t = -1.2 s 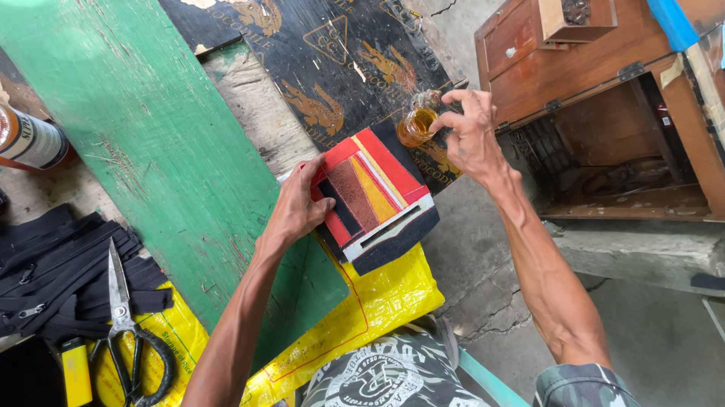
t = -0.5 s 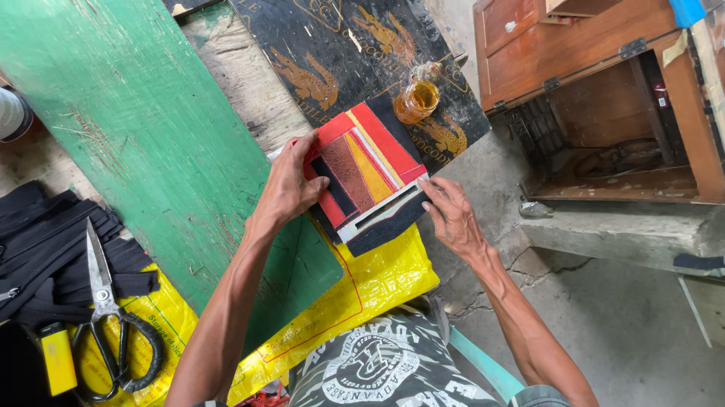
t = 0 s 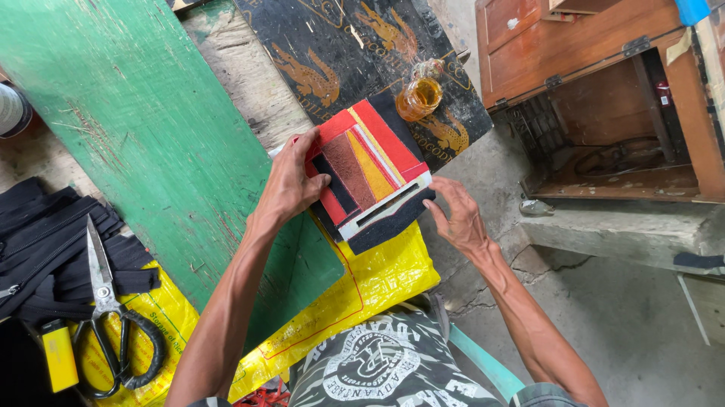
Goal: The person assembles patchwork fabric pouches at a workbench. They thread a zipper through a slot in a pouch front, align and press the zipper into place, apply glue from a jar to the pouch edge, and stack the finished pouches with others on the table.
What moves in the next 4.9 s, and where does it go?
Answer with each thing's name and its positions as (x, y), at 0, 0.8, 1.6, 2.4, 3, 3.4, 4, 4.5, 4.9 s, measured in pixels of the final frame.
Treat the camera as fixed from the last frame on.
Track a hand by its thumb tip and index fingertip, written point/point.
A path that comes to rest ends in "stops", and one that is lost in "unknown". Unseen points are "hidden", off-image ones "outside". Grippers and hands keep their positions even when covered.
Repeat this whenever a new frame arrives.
red patchwork pouch front with white slot strip: (368, 173) (368, 171) outside (371, 20) (366, 11) stops
left hand: (326, 180)/(316, 129) (327, 151)/(330, 127) (349, 29)/(342, 2) (356, 65)/(330, 33) (316, 105)/(300, 82) outside outside outside unknown
right hand: (427, 203)/(428, 183) (471, 180)/(470, 157) (426, 140)/(466, 104) (394, 128)/(448, 92) (399, 114)/(453, 75) (433, 128)/(468, 98) (398, 141)/(427, 104) (399, 147)/(423, 105) (399, 151)/(421, 110)

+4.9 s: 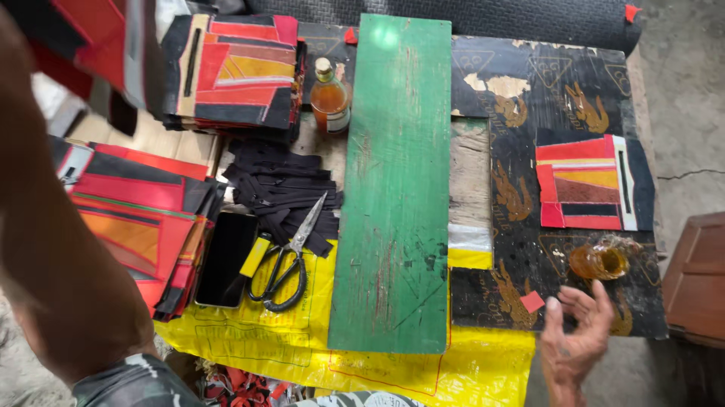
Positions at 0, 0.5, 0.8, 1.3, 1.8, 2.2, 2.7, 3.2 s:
red and orange patchwork pouch front: (296, 87) (440, 129) (393, 175) (406, 188) (410, 218) (396, 213) (425, 151) (509, 303)
patchwork pouch front with purple stripe: hidden hidden hidden hidden (444, 278) (427, 270) (474, 240) (474, 240)
right hand: (552, 300)/(597, 281) (504, 250)/(526, 226) (465, 239)/(487, 214) (481, 238)/(513, 216) (460, 235)/(504, 206) (429, 256)/(468, 231) (470, 263)/(505, 233) (569, 343)/(600, 318)

